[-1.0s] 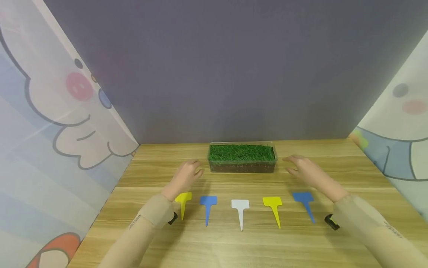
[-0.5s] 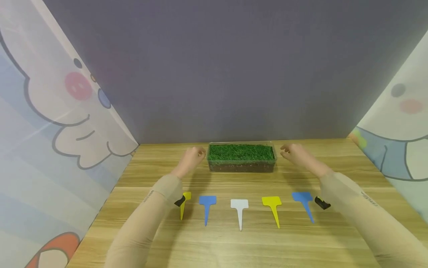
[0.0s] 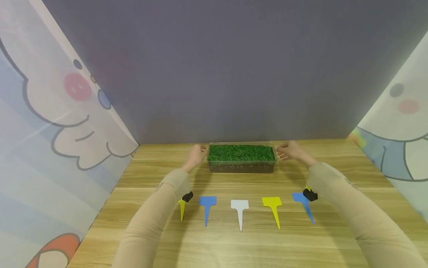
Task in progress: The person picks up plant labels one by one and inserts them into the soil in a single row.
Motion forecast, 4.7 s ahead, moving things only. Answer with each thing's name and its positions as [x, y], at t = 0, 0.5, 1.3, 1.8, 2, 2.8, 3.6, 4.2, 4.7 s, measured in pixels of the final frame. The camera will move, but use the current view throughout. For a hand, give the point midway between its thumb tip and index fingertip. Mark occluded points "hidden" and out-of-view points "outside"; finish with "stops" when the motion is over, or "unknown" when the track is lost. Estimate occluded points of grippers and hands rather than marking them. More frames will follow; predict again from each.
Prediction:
left hand: [207, 150] [206, 154] [206, 160] [206, 160] [206, 161] [206, 161] [204, 159] [201, 167] [204, 166]
right hand: [280, 150] [278, 154] [281, 160] [281, 161] [281, 161] [280, 160] [283, 161] [292, 181] [298, 193]

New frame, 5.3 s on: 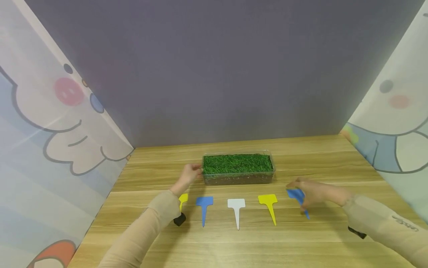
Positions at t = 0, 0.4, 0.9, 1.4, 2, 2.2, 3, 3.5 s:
blue T-shaped plant label: [299, 197] [299, 197] [298, 195] [298, 195] [300, 195] [305, 196] [311, 183] [301, 161]
right hand: [296, 203] [298, 203] [298, 204] [299, 203] [300, 199] [302, 197] [310, 179] [301, 157]

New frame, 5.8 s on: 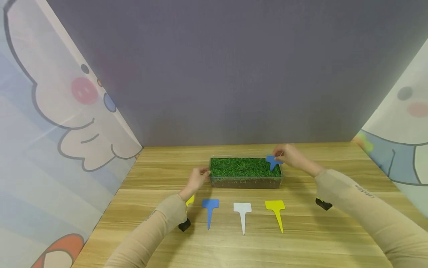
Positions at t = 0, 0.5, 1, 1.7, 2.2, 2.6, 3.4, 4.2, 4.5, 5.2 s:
right hand: [277, 159] [276, 160] [276, 159] [277, 155] [278, 153] [275, 159] [272, 187] [274, 210] stops

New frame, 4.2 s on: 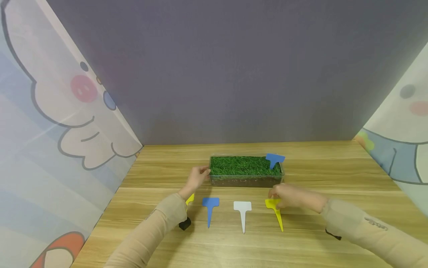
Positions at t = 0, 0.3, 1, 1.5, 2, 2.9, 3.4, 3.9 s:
yellow T-shaped plant label: [276, 208] [275, 207] [275, 207] [274, 207] [275, 208] [277, 198] [274, 180] [265, 160]
right hand: [274, 209] [275, 210] [274, 212] [275, 212] [274, 212] [275, 197] [273, 178] [266, 158]

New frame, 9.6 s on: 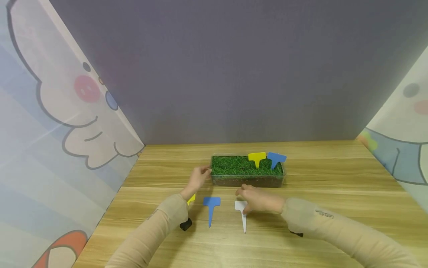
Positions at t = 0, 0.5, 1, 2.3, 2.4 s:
white T-shaped plant label: [242, 208] [241, 208] [241, 207] [241, 201] [241, 200]
right hand: [239, 209] [240, 215] [240, 215] [240, 198] [241, 197]

